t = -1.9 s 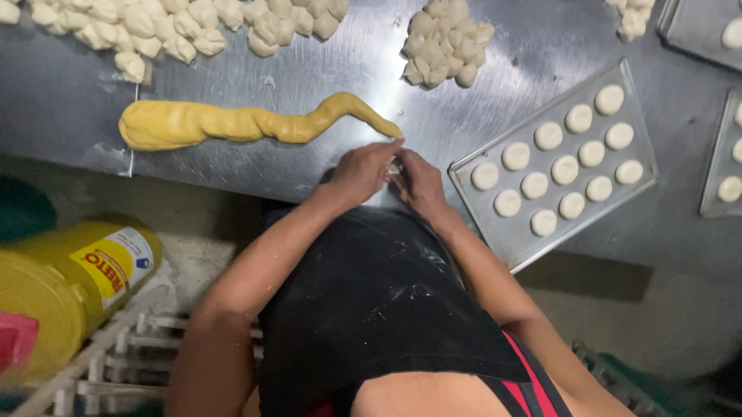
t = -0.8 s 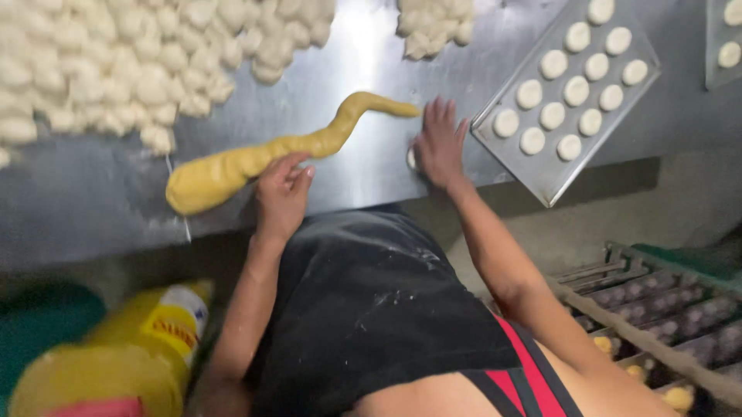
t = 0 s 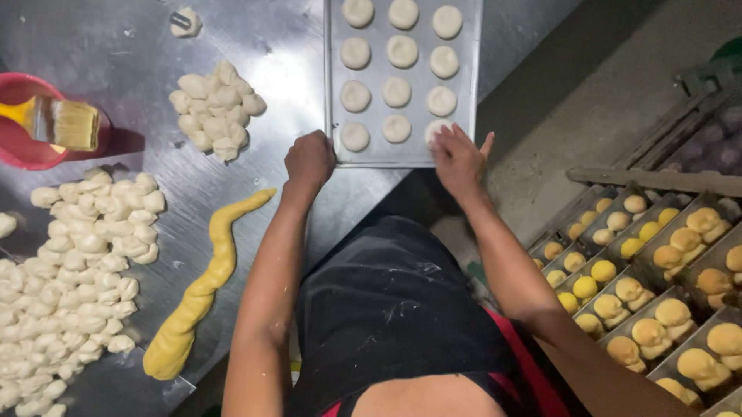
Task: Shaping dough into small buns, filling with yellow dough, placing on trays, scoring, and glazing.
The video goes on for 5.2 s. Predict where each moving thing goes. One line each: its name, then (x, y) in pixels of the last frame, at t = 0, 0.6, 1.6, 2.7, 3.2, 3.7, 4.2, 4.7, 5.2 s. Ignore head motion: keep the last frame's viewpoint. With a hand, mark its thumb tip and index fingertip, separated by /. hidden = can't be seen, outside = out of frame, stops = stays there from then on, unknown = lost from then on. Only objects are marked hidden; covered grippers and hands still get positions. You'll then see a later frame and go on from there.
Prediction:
metal baking tray of buns: (400, 72) (387, 89) (398, 86) stops
round white dough bun: (438, 133) (442, 161) stops
left hand: (331, 140)/(325, 148) (332, 168)/(326, 178) (391, 53)/outside (433, 39)/outside (372, 88)/(357, 52) (378, 91)/(359, 51) (383, 133)/(360, 93) (392, 175)/(367, 128) (401, 181)/(374, 132)
right hand: (435, 147)/(443, 132) (443, 143)/(458, 132) (406, 40)/outside (420, 85)/(431, 42) (372, 95)/(378, 46) (379, 88)/(386, 49) (377, 127)/(386, 81) (409, 129)/(430, 82) (415, 116)/(435, 75)

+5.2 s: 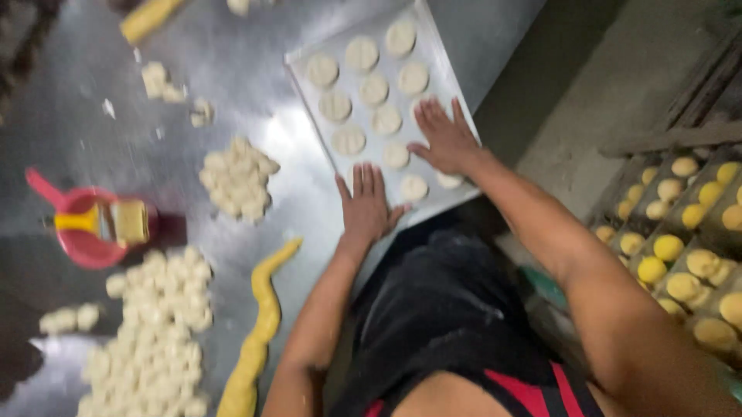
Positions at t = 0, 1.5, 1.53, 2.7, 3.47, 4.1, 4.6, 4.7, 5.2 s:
metal baking tray of buns: (385, 118) (389, 131) (387, 132) (377, 131) (382, 125) stops
small razor blade: (198, 112) (198, 112) (198, 112) (198, 112) (201, 127) (185, 111) (333, 331) (339, 327) (369, 310)
left hand: (411, 211)/(375, 173) (480, 215)/(433, 179) (481, 215)/(434, 179) (319, 338)/(297, 333) (294, 380)/(279, 385) (322, 382)/(311, 387) (339, 352)/(326, 345) (340, 349)/(333, 344) (362, 329)/(356, 322)
right hand: (409, 149)/(419, 107) (497, 190)/(497, 166) (501, 188)/(500, 168) (418, 163)/(421, 138) (202, 149)/(186, 135) (178, 130)/(180, 123) (329, 340)/(324, 338) (336, 339)/(331, 336) (373, 325)/(367, 319)

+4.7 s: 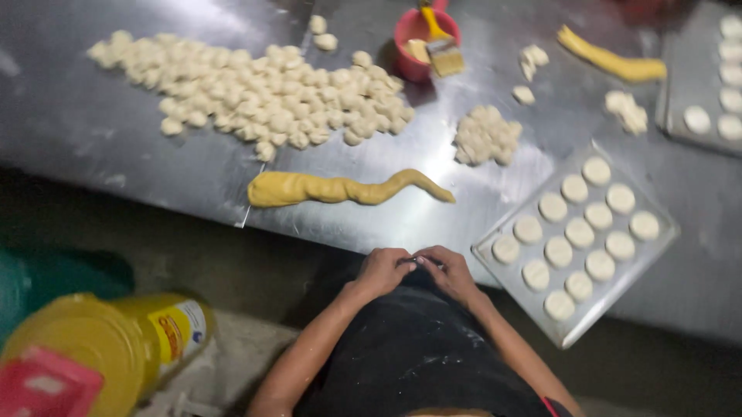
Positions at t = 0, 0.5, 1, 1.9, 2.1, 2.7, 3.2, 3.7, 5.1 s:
small razor blade: (412, 259) (444, 282) (573, 225) (593, 180) (557, 215) (583, 251) (627, 197) (542, 305) hidden
left hand: (414, 268)/(411, 259) (445, 281)/(447, 274) (596, 231)/(594, 225) (619, 185)/(617, 182) (580, 222)/(576, 221) (610, 262)/(610, 256) (657, 204)/(654, 201) (563, 312)/(561, 307) (547, 365)/(546, 360)
right hand: (421, 261)/(418, 255) (453, 290)/(453, 283) (680, 290)/(712, 295) (677, 278)/(709, 288) (685, 279)/(717, 289) (695, 282)/(727, 292) (680, 279)/(713, 288) (677, 287)/(716, 295) (673, 286)/(709, 294)

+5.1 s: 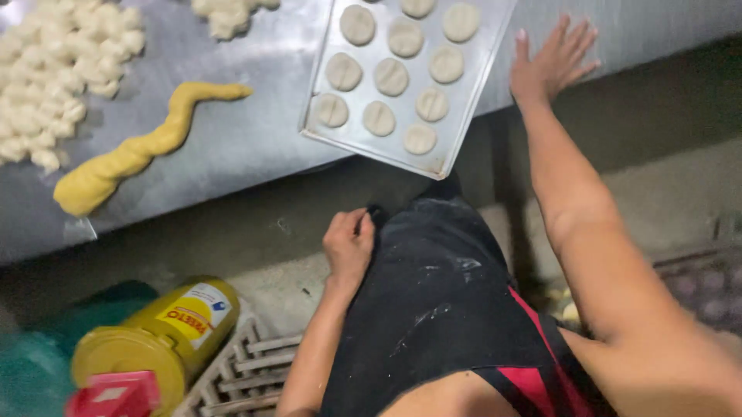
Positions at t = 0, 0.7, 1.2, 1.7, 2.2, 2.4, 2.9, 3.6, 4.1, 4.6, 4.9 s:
small razor blade: hidden (261, 252) outside hidden hidden hidden hidden hidden hidden hidden hidden
yellow-handled brush: outside outside outside outside outside outside (312, 135) outside (89, 30) (67, 170) (25, 200)
red plastic dipper of glaze: outside outside outside outside outside outside outside outside (81, 93) (75, 175) (97, 189)
left hand: (366, 218)/(365, 213) (254, 258)/(251, 250) (167, 249)/(160, 245) (74, 224)/(76, 221) outside outside outside outside (68, 182)/(77, 187) (43, 273)/(63, 281) (61, 287)/(77, 296)
right hand: (523, 36)/(570, 18) (269, 252)/(264, 242) outside outside outside outside (278, 122)/(290, 121) outside (21, 5)/outside (5, 194)/(16, 181) outside

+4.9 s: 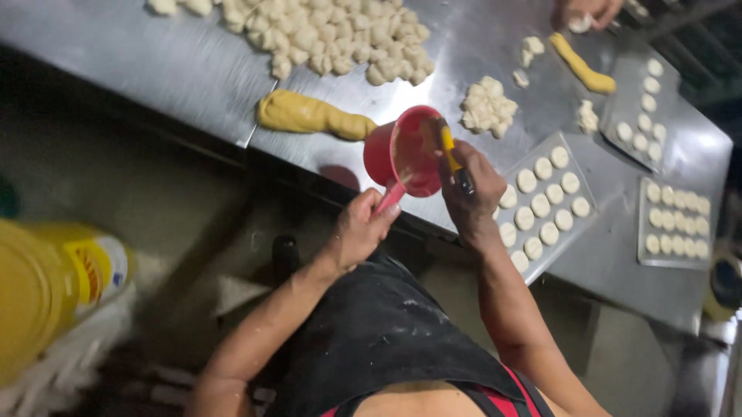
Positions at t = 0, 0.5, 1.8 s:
yellow-handled brush: (444, 141) (515, 170) (513, 254)
red plastic dipper of glaze: (408, 152) (460, 178) (390, 188)
left hand: (399, 207)/(385, 219) (457, 225)/(444, 233) (464, 245)/(462, 253)
right hand: (439, 154)/(456, 147) (523, 175)/(538, 176) (548, 265)/(548, 257)

